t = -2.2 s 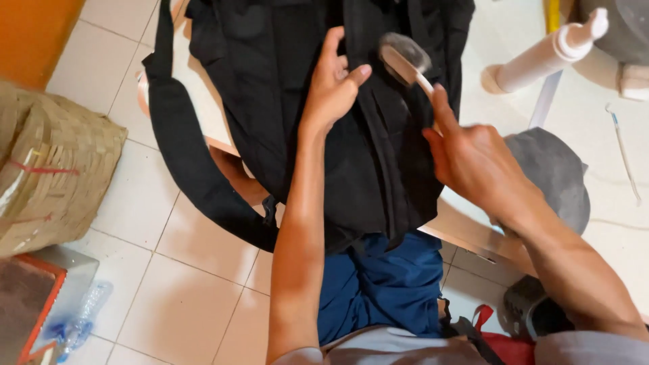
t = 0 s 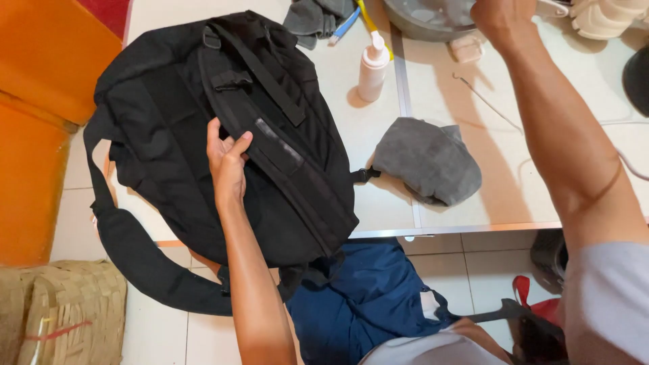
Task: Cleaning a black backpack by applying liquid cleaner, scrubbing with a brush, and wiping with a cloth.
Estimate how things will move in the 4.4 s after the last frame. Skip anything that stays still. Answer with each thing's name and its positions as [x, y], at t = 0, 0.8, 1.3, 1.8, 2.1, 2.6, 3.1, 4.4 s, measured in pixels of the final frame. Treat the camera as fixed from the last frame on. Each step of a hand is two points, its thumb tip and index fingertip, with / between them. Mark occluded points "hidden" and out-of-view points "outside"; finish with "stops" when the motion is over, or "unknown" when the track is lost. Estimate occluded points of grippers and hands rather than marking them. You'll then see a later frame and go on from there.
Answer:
white long-handled scrub brush: hidden hidden [518, 56] [277, 117] [312, 153] [311, 153] [309, 149] [283, 125]
black backpack: [225, 142] [227, 148] [234, 155] [235, 160] [237, 162] [236, 164] [232, 164] [229, 162]

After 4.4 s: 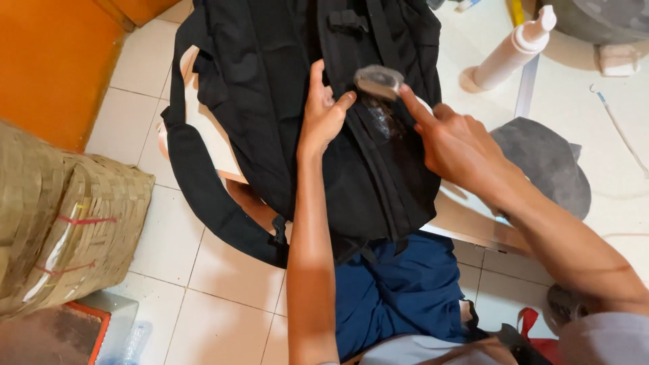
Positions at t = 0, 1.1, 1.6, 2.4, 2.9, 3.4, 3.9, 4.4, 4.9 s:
white long-handled scrub brush: [396, 89] [409, 114] [394, 93] [404, 84] [412, 86] [414, 89] [428, 117] [411, 92] [391, 78]
right hand: [422, 133]/[404, 88] [440, 151]/[419, 110] [429, 134]/[402, 90] [436, 127]/[413, 85] [443, 126]/[420, 86] [451, 126]/[422, 87] [474, 144]/[436, 113] [457, 133]/[420, 96] [434, 116]/[402, 77]

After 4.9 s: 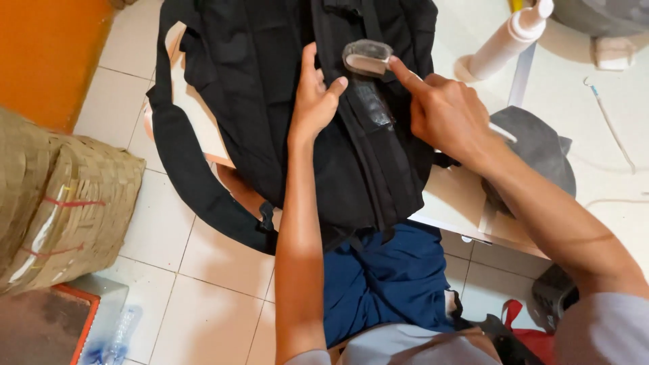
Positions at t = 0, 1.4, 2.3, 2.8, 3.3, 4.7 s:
white long-handled scrub brush: [385, 63] [405, 105] [400, 106] [396, 98] [391, 86] [392, 97]
left hand: [345, 79]/[328, 41] [345, 79]/[330, 42] [343, 76]/[317, 38] [333, 62]/[320, 36] stops
right hand: [428, 104]/[396, 63] [446, 140]/[411, 100] [440, 140]/[406, 101] [439, 134]/[405, 93] [432, 125]/[398, 84] [438, 134]/[399, 92]

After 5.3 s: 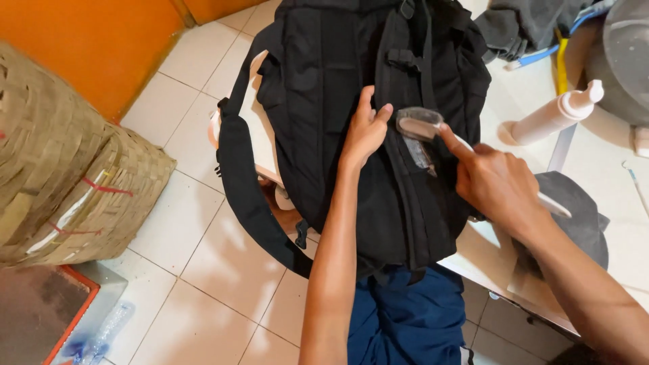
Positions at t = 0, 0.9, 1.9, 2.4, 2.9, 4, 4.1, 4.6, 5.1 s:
white long-handled scrub brush: [437, 129] [442, 161] [429, 152] [425, 127] [425, 115] outside outside outside [643, 163]
gray cleaning cloth: [570, 221] [570, 221] [570, 221] [570, 221] [570, 221] [570, 221] [570, 221] [570, 221] [520, 157]
black backpack: [367, 127] [366, 127] [364, 128] [365, 130] [367, 127] [361, 118] [362, 114] [361, 113] [357, 121]
left hand: [387, 106]/[384, 91] [386, 106]/[373, 87] [387, 106]/[385, 105] [385, 107]/[373, 102] [382, 106]/[379, 102] [383, 99]/[389, 106] [383, 98]/[387, 107] [383, 95]/[390, 103] [390, 100]/[390, 111]
right hand: [471, 168]/[444, 126] [491, 187]/[449, 156] [475, 170]/[437, 141] [470, 148]/[432, 124] [466, 140]/[432, 116] outside outside [630, 186]/[641, 168] [513, 191]/[519, 136]

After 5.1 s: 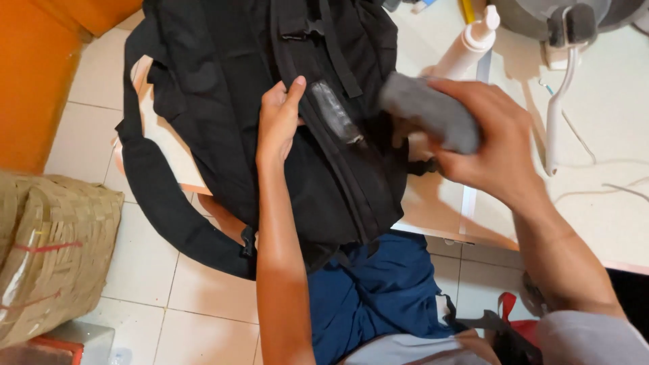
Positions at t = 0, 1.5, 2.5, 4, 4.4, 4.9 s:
gray cleaning cloth: [433, 114] [377, 109] [416, 161] [415, 135] [465, 164] [452, 151]
black backpack: [276, 109] [278, 127] [279, 121] [279, 120] [283, 115] [283, 123]
left hand: [303, 79]/[308, 90] [302, 87]/[291, 109] [303, 84]/[286, 106] [304, 84]/[299, 103] [307, 82]/[309, 93] [315, 88]/[318, 82]
right hand: [440, 147]/[431, 88] [354, 143]/[331, 125] [378, 138]/[358, 134] [356, 110]/[331, 102] [422, 154]/[399, 152] [381, 140]/[372, 141]

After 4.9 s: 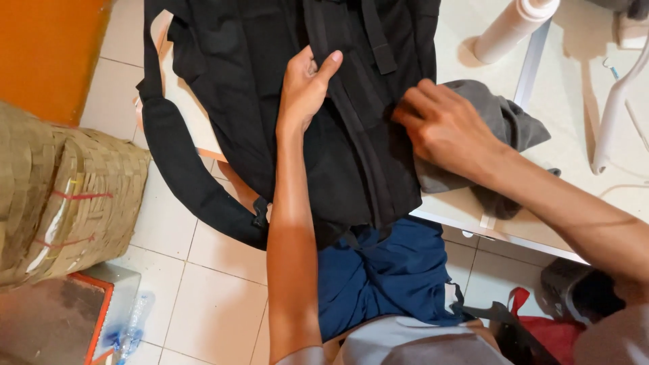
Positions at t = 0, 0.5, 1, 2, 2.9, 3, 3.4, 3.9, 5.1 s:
gray cleaning cloth: [485, 132] [484, 131] [481, 127] [483, 135] [492, 149] [484, 150] stops
white pump bottle of cleaner: [513, 27] [513, 27] [513, 27] [513, 27] [513, 27] [513, 27] [517, 17] [404, 83] [388, 90]
left hand: [339, 51]/[342, 45] [338, 51]/[334, 64] [336, 54]/[339, 57] [364, 82]/[343, 32] [346, 65]/[342, 33] [346, 66]/[343, 33] [357, 66]/[339, 34] [329, 43]/[332, 35] [334, 42]/[338, 40]
right hand: [405, 114]/[396, 114] [405, 117]/[384, 115] [410, 120]/[397, 122] [390, 116]/[386, 119] [469, 80]/[466, 81] [492, 72]/[494, 62] [489, 30]/outside [389, 107]/[368, 51] [354, 130]/[339, 90]

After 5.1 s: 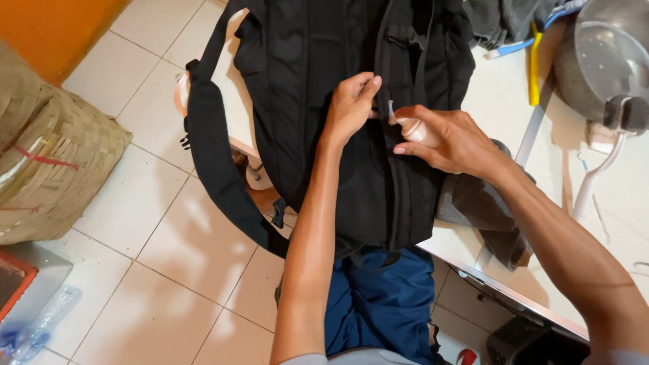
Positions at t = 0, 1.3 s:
white pump bottle of cleaner: [418, 130] [542, 104]
right hand: [392, 153]/[389, 115] [542, 91]/[604, 73]

